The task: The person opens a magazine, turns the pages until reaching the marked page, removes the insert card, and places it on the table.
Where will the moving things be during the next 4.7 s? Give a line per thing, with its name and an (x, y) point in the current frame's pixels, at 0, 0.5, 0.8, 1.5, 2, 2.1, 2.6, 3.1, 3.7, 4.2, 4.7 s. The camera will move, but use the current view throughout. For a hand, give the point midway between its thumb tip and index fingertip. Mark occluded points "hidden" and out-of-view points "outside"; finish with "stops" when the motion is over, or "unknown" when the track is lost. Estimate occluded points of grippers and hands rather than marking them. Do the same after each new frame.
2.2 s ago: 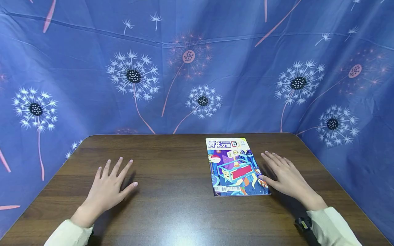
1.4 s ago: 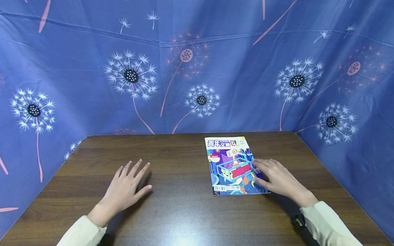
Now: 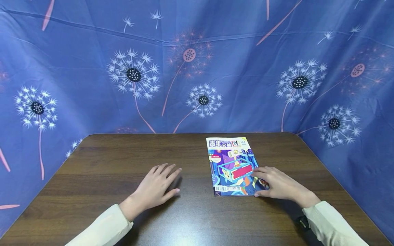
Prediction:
left hand: (183, 181) (192, 185) (196, 186) (206, 190) (214, 190) (216, 190) (224, 189) (228, 190) (229, 190) (228, 188) (227, 187)
right hand: (258, 187) (258, 188) (259, 187) (260, 184) (261, 182) (262, 181) (262, 178) (262, 175) (261, 173) (262, 171) (264, 166)

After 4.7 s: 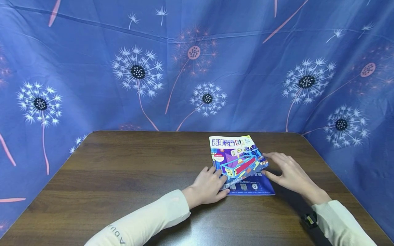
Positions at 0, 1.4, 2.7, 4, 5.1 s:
colorful magazine: (240, 165) (238, 164) (237, 164) (233, 164) (230, 163)
left hand: (230, 187) (228, 182) (232, 181) (225, 184) (220, 184)
right hand: (268, 166) (262, 186) (262, 189) (266, 184) (267, 184)

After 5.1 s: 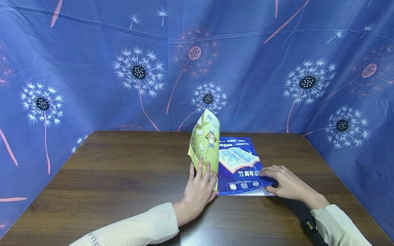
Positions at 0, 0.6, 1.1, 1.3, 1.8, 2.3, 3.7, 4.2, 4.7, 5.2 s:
colorful magazine: (230, 163) (225, 163) (223, 164) (222, 163) (219, 164) stops
left hand: (220, 184) (217, 187) (215, 191) (215, 195) (213, 200) (219, 193) (225, 188) (224, 187) (223, 185) (222, 184)
right hand: (267, 184) (268, 182) (269, 180) (268, 179) (268, 178) (267, 177) (268, 170) (270, 167) (266, 173) (263, 183)

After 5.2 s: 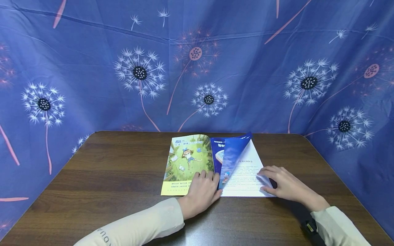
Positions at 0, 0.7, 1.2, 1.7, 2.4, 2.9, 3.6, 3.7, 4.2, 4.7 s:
left hand: (223, 184) (223, 177) (223, 176) (226, 179) (228, 183) (227, 184) (230, 188) (229, 189) (224, 192) (224, 190)

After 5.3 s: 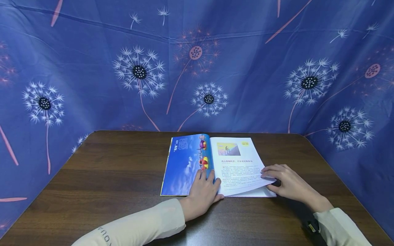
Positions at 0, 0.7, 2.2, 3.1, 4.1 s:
left hand: (224, 190) (225, 189) (224, 188) (227, 181) (229, 180)
right hand: (269, 183) (266, 188) (267, 174) (267, 174) (263, 188)

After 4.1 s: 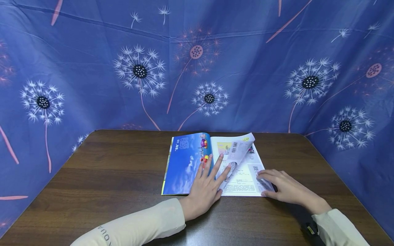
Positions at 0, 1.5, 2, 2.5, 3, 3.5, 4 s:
left hand: (231, 180) (227, 184) (229, 187) (227, 188) (224, 190) stops
right hand: (264, 188) (266, 191) (267, 191) (270, 187) (271, 186) (271, 184) (270, 181)

